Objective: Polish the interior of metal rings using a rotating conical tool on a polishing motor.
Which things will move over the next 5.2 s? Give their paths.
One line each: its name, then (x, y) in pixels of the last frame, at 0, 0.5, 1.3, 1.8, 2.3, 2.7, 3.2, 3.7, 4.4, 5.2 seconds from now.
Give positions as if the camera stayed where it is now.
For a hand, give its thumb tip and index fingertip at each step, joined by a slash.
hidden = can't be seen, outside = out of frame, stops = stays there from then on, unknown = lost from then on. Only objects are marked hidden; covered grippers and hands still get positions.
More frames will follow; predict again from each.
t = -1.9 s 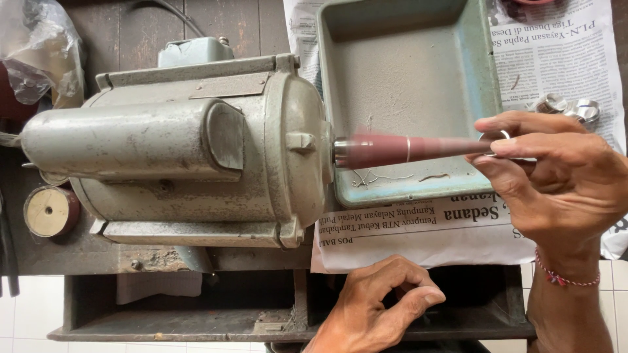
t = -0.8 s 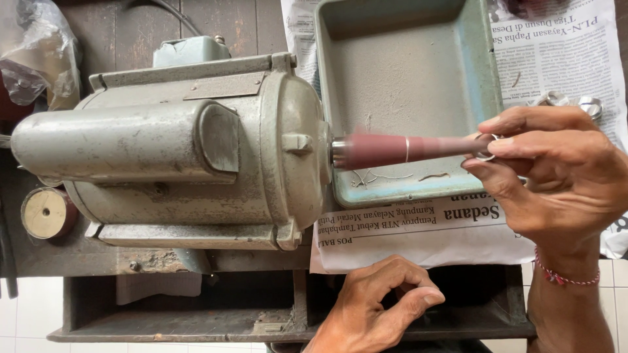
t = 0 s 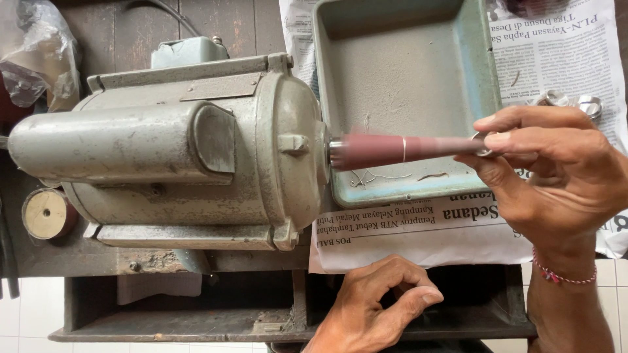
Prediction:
right hand: (463, 148)/(504, 143) (462, 156)/(502, 147) (465, 146)/(512, 144) (462, 142)/(505, 143) (462, 139)/(508, 137) (454, 156)/(492, 133) (470, 144)/(498, 130) (465, 133)/(504, 134) (459, 159)/(503, 132) (463, 138)/(501, 138)

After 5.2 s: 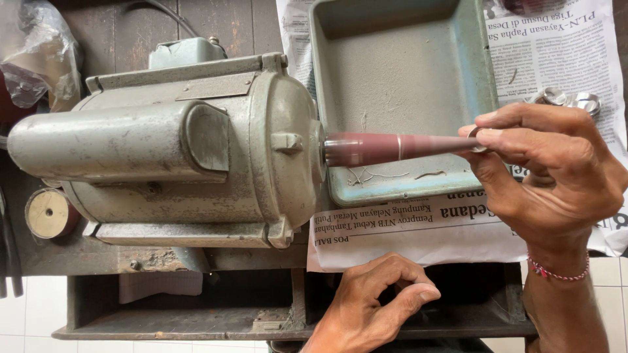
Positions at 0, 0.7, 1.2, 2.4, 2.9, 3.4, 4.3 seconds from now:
silver ring: (479, 140) (545, 167) outside hidden hidden hidden hidden
silver ring: hidden hidden hidden hidden outside (523, 151) (460, 153)
left hand: (433, 288)/(431, 292) (442, 291)/(439, 292) (450, 294)/(444, 300) (433, 301)/(427, 301) (429, 301)/(422, 300) (436, 303)/(428, 302) (435, 306)/(430, 308)
right hand: (459, 134)/(497, 133) (522, 156)/(544, 161) outside outside outside (518, 168)/(543, 133) (449, 159)/(465, 134)

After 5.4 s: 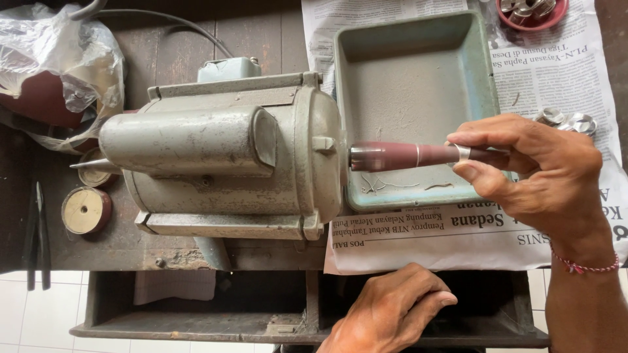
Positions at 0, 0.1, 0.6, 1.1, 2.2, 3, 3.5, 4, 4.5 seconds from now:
left hand: (451, 300)/(443, 298) (450, 300)/(443, 297) (450, 299)/(444, 297) (451, 301)/(443, 299) (449, 302)/(442, 300) (448, 301)/(441, 299) (446, 300)/(441, 299) (444, 288)/(446, 283) (455, 201)/(452, 175)
right hand: (455, 163)/(462, 138) (454, 164)/(463, 138) (450, 168)/(472, 151) (454, 166)/(466, 141) (453, 169)/(468, 147) (460, 164)/(459, 146) (452, 170)/(461, 145) (456, 166)/(456, 144) (460, 165)/(462, 144)

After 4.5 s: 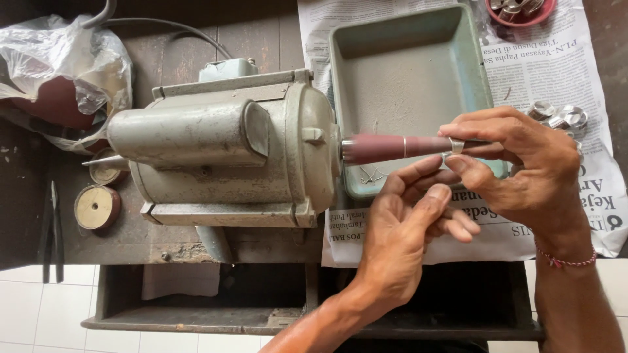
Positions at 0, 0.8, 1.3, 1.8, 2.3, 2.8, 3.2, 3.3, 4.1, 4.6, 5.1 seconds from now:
silver ring: (456, 146) (461, 158) (462, 153) (461, 153) (458, 154) (460, 158) (454, 157) (453, 156) (451, 163) (453, 162) (453, 158)
left hand: (445, 188)/(444, 165) (448, 191)/(451, 164) (448, 197)/(446, 166) (444, 201)/(446, 172) (449, 210)/(454, 191) (457, 213)/(466, 202) (457, 217)/(471, 209) (459, 219)/(472, 212) (460, 221)/(473, 216) (464, 224)/(476, 220) (465, 226)/(477, 221)
right hand: (451, 155)/(451, 134) (455, 166)/(462, 139) (458, 160)/(457, 137) (455, 163)/(458, 138) (450, 159)/(449, 143) (454, 165)/(465, 138) (448, 170)/(455, 140) (448, 168)/(453, 143) (446, 171)/(453, 144) (448, 175)/(457, 145) (448, 172)/(466, 145)

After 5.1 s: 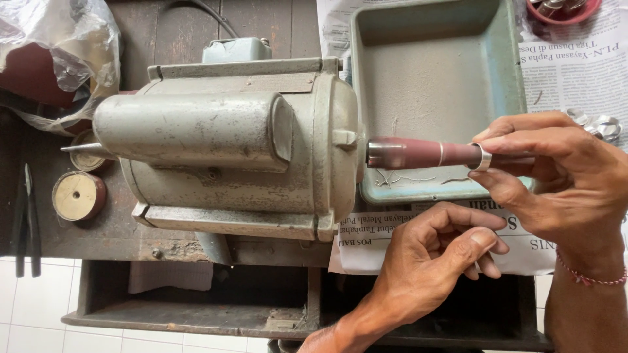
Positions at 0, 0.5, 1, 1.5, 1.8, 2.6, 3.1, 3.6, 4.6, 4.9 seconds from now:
silver ring: (481, 157) (478, 158) (481, 156) (485, 159) (481, 159) (482, 162) (485, 159) (482, 161) (488, 152) (497, 161)
right hand: (473, 172)/(499, 144) (473, 169)/(487, 139) (483, 154)/(481, 145) (478, 164)/(487, 143) (475, 168)/(492, 143) (474, 176)/(501, 150) (476, 171)/(504, 148) (473, 171)/(500, 151) (484, 164)/(504, 130) (493, 173)/(506, 152)

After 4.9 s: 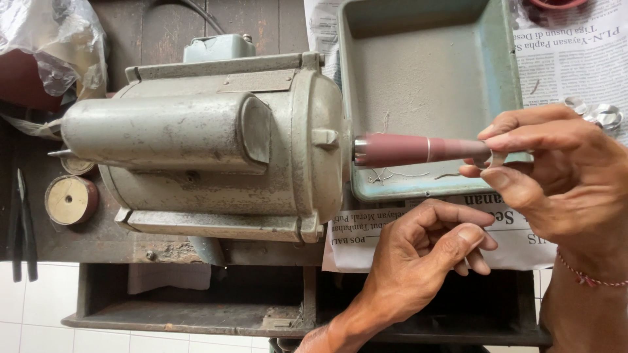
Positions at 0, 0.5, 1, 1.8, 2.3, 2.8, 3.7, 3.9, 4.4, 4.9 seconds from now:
silver ring: (494, 156) (493, 152) (483, 150) (550, 145) (550, 146) (507, 155) (544, 153) (568, 158) (552, 160) (498, 160)
right hand: (490, 168)/(503, 146) (483, 161)/(504, 137) (471, 159)/(507, 153) (545, 155)/(566, 134) (540, 162)/(566, 132) (488, 159)/(502, 156) (518, 157)/(556, 139) (539, 164)/(567, 148) (527, 166)/(556, 153) (486, 165)/(501, 158)

